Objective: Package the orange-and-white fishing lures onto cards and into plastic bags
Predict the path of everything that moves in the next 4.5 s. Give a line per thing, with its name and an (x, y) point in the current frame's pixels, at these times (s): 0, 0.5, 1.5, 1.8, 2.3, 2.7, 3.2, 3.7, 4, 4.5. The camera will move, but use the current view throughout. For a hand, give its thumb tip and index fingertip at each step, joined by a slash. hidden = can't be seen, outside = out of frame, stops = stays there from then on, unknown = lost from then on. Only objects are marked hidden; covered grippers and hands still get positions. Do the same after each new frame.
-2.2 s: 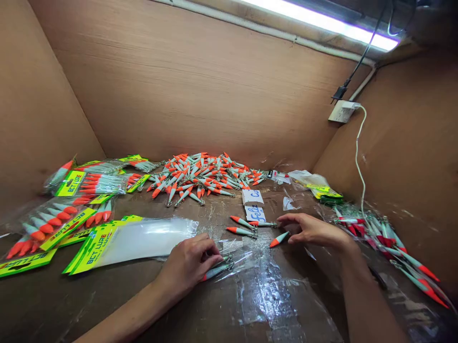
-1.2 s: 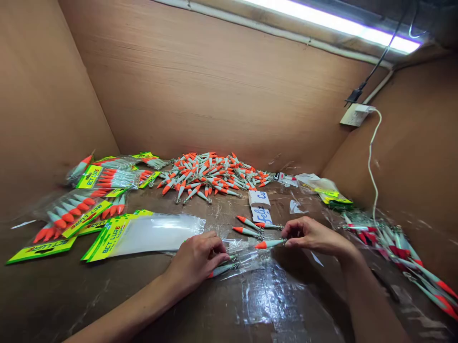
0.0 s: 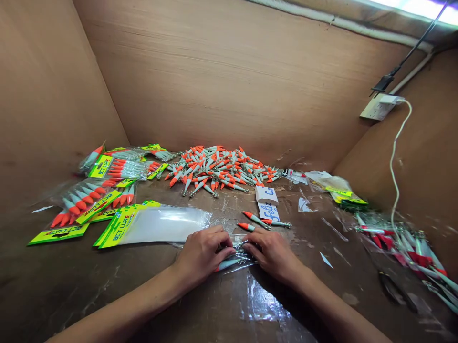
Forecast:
clear plastic bag with yellow header card: (230, 254) (230, 256) (228, 254) (230, 253) (227, 255) (226, 255) (227, 255) (228, 253) (225, 258) (220, 261)
orange-and-white fishing lure: (276, 223) (276, 223) (288, 217) (266, 237) (244, 240) (234, 240) (233, 240) (232, 239) hidden hidden
left hand: (232, 249)/(230, 249) (232, 249)/(229, 249) (233, 249)/(230, 246) (234, 249)/(231, 247) (235, 246)/(233, 243) (233, 243)/(234, 236) (236, 248)/(236, 237) (238, 252)/(236, 237) (233, 242)/(234, 235) (230, 234)/(231, 234)
right hand: (247, 245)/(243, 245) (252, 241)/(247, 242) (304, 222)/(300, 219) (288, 241)/(285, 238) (260, 242)/(255, 238) (254, 239)/(252, 237) (252, 241)/(250, 241) (249, 239)/(249, 240) stops

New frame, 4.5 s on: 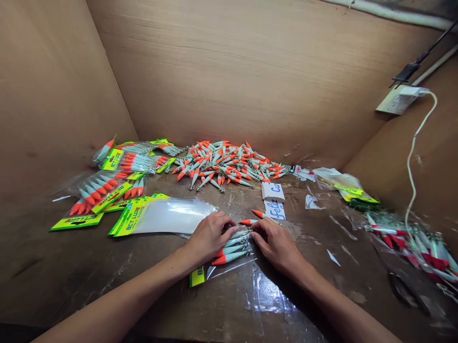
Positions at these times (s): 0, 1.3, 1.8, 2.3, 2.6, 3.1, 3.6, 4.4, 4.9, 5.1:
orange-and-white fishing lure: (263, 216) (263, 216) (263, 216) (263, 216) (263, 216) (264, 216) (279, 209) (242, 192) stops
orange-and-white fishing lure: (251, 223) (251, 223) (251, 223) (251, 223) (251, 223) (251, 223) (251, 223) (263, 216) (260, 226) (270, 228)
left hand: (237, 228)/(237, 228) (238, 224)/(237, 229) (240, 226)/(239, 228) (237, 267)/(232, 249) (237, 243)/(234, 230) (234, 234)/(233, 228) (233, 227)/(230, 227) (235, 239)/(233, 236) (236, 239)/(234, 231) (236, 239)/(234, 232)
right hand: (255, 234)/(253, 232) (254, 232)/(253, 232) (251, 234)/(245, 229) (250, 233)/(247, 232) (253, 237)/(245, 236) (280, 225)/(279, 218) (295, 214)/(291, 210) (280, 220)/(273, 216) (279, 228)/(273, 225) (286, 225)/(280, 221)

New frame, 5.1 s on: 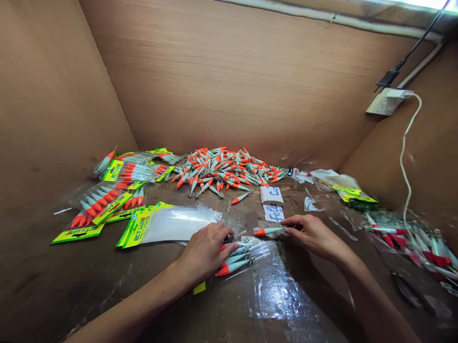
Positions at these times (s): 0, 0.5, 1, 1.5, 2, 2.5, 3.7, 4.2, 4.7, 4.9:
clear plastic bag with yellow header card: (228, 259) (228, 259) (228, 260) (228, 259) (227, 260) (230, 260) (226, 265) (228, 260) (224, 245) (223, 248)
orange-and-white fishing lure: (268, 232) (245, 235) (235, 240) (235, 241) hidden hidden hidden hidden hidden hidden
left hand: (236, 245)/(234, 238) (236, 244)/(234, 238) (235, 245)/(233, 238) (235, 246)/(234, 237) (238, 237)/(235, 238) (237, 232)/(237, 237) (235, 245)/(234, 236) (238, 235)/(232, 223) (233, 225)/(229, 212) (233, 226)/(229, 215)
right hand: (285, 228)/(278, 224) (264, 233)/(256, 227) (253, 237)/(252, 235) (254, 235)/(252, 235) (253, 236)/(250, 234) (256, 235)/(253, 235) (254, 239)/(245, 236) (251, 236)/(248, 217) (240, 218)/(242, 219) (238, 220)/(240, 223)

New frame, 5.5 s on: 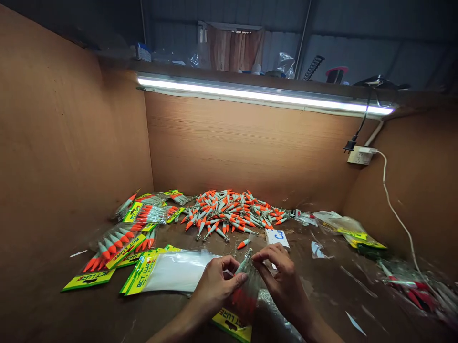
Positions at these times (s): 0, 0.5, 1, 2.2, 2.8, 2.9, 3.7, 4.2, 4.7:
clear plastic bag with yellow header card: (243, 297) (244, 292) (247, 287) (243, 295) (242, 281) (241, 275) (244, 275) (246, 278) (244, 282)
left hand: (245, 275)/(240, 275) (244, 276)/(239, 275) (249, 269)/(245, 273) (246, 274)/(244, 275) (241, 256)/(240, 260) (240, 257)/(239, 259) (242, 257)/(241, 259) (249, 267)/(250, 266) (249, 270)/(249, 268)
right hand: (257, 263)/(256, 267) (257, 266)/(255, 268) (268, 253)/(265, 248) (255, 269)/(254, 273) (258, 261)/(262, 243) (247, 275)/(246, 261) (253, 265)/(256, 250) (257, 257)/(257, 259) (257, 259)/(258, 264)

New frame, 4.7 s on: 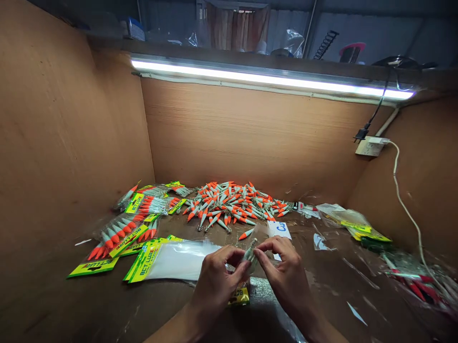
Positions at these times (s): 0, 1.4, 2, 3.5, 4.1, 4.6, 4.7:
clear plastic bag with yellow header card: (245, 273) (235, 308) (237, 305) (234, 319) (233, 308) (242, 288) (245, 287)
left hand: (250, 261)/(250, 259) (248, 278)/(241, 285) (248, 277)/(245, 283) (250, 281)/(249, 269) (246, 284)/(244, 258) (249, 270)/(248, 254) (252, 272)/(250, 270)
right hand: (258, 250)/(260, 256) (261, 272)/(258, 269) (262, 271)/(259, 268) (257, 267)/(256, 279) (258, 258)/(254, 249) (260, 250)/(256, 254) (263, 247)/(258, 252)

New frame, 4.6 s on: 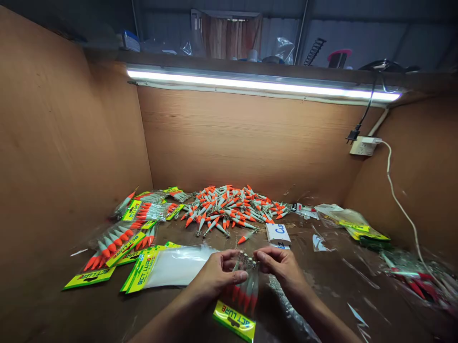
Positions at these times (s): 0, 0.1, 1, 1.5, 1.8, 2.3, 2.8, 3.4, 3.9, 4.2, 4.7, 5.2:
clear plastic bag with yellow header card: (241, 293) (244, 292) (246, 276) (246, 277) (247, 277) (251, 305) (248, 304) (248, 327) (249, 316) (252, 313) (250, 312) (252, 317)
left hand: (247, 274)/(246, 258) (250, 277)/(249, 275) (248, 264)/(245, 265) (246, 262)/(248, 261) (244, 257)/(243, 267) (246, 256)/(253, 257) (244, 254)/(250, 254) (248, 269)/(252, 283) (242, 255)/(248, 251) (244, 255)/(248, 251) (247, 264)/(248, 271) (254, 303)/(249, 240)
right hand: (259, 254)/(254, 258) (261, 251)/(256, 256) (249, 267)/(253, 269) (254, 263)/(254, 262) (256, 259)/(257, 261) (259, 259)/(256, 267) (264, 252)/(258, 243) (248, 245)/(245, 251) (346, 222)/(340, 223) (254, 261)/(255, 266) (255, 265)/(255, 270) (260, 272)/(257, 270)

